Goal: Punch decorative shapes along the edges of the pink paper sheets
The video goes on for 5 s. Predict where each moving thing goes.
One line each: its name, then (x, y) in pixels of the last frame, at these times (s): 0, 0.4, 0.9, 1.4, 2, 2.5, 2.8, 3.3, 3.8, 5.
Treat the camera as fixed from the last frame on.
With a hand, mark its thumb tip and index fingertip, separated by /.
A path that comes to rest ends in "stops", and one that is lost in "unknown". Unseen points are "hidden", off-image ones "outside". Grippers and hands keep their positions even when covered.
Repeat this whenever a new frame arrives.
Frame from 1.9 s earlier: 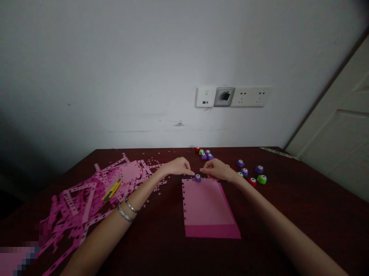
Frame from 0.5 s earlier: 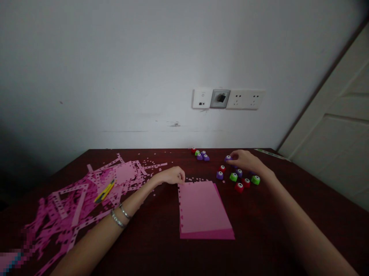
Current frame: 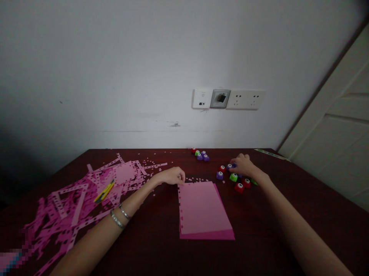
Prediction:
red craft punch: (193, 151) (193, 151) (193, 151) (193, 148) (194, 149) (193, 148) (195, 143) (199, 158) (194, 166) (195, 178)
left hand: (184, 184)/(184, 185) (185, 180)/(184, 181) (189, 152)/(188, 151) (193, 153)/(195, 150) (194, 152)/(194, 151) (194, 149)/(194, 150) (196, 145)/(195, 145) (198, 161)/(199, 158) (194, 170)/(194, 166) (196, 183)/(194, 176)
right hand: (230, 168)/(230, 165) (230, 165)/(230, 162) (223, 158)/(222, 159) (223, 159)/(221, 161) (224, 158)/(221, 161) (224, 158)/(221, 160) (221, 158)/(218, 159) (205, 163)/(202, 158) (196, 171)/(194, 169) (201, 179)/(199, 175)

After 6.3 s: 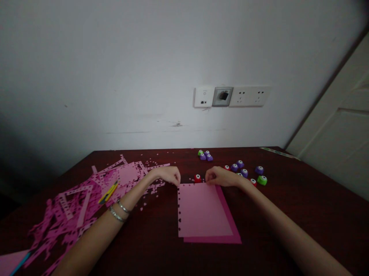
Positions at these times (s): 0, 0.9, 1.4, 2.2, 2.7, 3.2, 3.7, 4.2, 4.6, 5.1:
light pink paper sheet: (201, 209) (200, 206) (199, 206) stops
left hand: (178, 186)/(178, 187) (177, 184)/(176, 186) (176, 184)/(175, 185) (178, 180)/(176, 182) (185, 167)/(180, 171) (204, 174)/(194, 181) (202, 179)/(191, 182) (202, 179)/(192, 181) (204, 179)/(192, 181) (194, 180)/(186, 180)
right hand: (209, 183)/(208, 184) (209, 182)/(207, 183) (209, 181)/(207, 184) (209, 177)/(207, 179) (200, 168)/(203, 172) (198, 177)/(206, 181) (198, 179)/(203, 183) (197, 181)/(202, 181) (197, 179)/(202, 182) (198, 174)/(205, 180)

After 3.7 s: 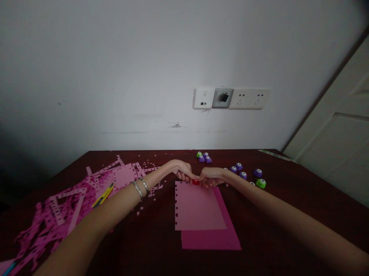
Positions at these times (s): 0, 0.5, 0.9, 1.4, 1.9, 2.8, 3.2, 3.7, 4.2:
left hand: (201, 182)/(190, 185) (201, 182)/(191, 184) (203, 182)/(191, 183) (193, 183)/(185, 183) (193, 201)/(185, 198) (190, 187)/(186, 187) (195, 178)/(187, 183) (195, 183)/(189, 183) (197, 199)/(186, 193)
right hand: (197, 182)/(202, 186) (196, 183)/(201, 184) (196, 182)/(201, 184) (197, 177)/(204, 183) (199, 186)/(194, 177) (201, 185)/(197, 178) (197, 172)/(202, 182) (199, 185)/(198, 179) (201, 185)/(197, 181)

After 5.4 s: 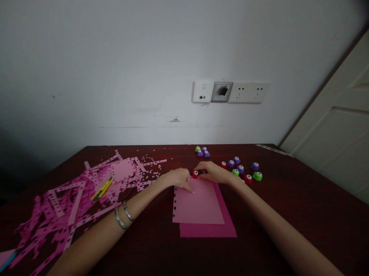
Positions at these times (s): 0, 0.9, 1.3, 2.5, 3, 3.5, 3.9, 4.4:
red craft punch: (195, 174) (195, 176) (195, 176) (196, 177) (195, 176) (197, 172) (207, 165) (207, 165)
left hand: (194, 194)/(185, 187) (193, 191)/(184, 188) (197, 177)/(186, 180) unknown
right hand: (200, 176)/(194, 175) (201, 177)/(195, 174) (201, 172)/(199, 169) (193, 175)/(204, 179) (196, 180)/(194, 175) (200, 174)/(197, 171) (208, 167)/(207, 165) (210, 169)/(211, 170)

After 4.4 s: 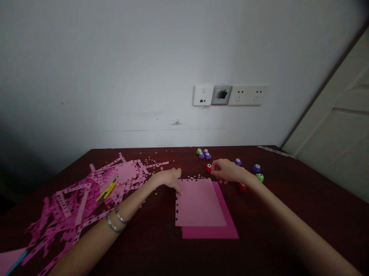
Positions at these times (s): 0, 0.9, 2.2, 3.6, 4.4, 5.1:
light pink paper sheet: (198, 202) (205, 206) stops
red craft punch: (209, 167) (209, 167) (224, 169) stops
purple craft punch: (201, 156) (201, 156) (202, 156) (200, 167) (204, 176) (204, 175)
left hand: (183, 195)/(182, 178) (189, 199)/(186, 181) (203, 158)/(199, 157) (201, 171)/(196, 168) (199, 178)/(200, 179) (187, 190)/(184, 185)
right hand: (212, 171)/(213, 172) (217, 182)/(217, 184) (224, 171)/(219, 165) (207, 175)/(199, 167) (212, 175)/(204, 168) (215, 182)/(213, 182)

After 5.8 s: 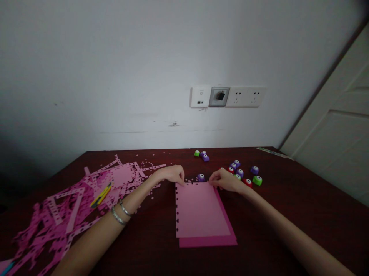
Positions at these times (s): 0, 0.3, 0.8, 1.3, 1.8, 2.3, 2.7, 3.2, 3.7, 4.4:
left hand: (185, 186)/(182, 186) (184, 184)/(180, 185) (184, 185)/(178, 184) (184, 183)/(178, 183) (183, 181)/(179, 182) (187, 175)/(179, 177) (201, 168)/(192, 175) (206, 178)/(196, 178) (203, 174)/(195, 179) (210, 222)/(209, 203)
right hand: (210, 183)/(210, 186) (210, 181)/(209, 185) (210, 181)/(208, 185) (211, 180)/(208, 183) (211, 177)/(207, 179) (210, 172)/(210, 175) (200, 173)/(211, 182) (199, 178)/(208, 183) (200, 177)/(208, 181) (205, 180)/(200, 175)

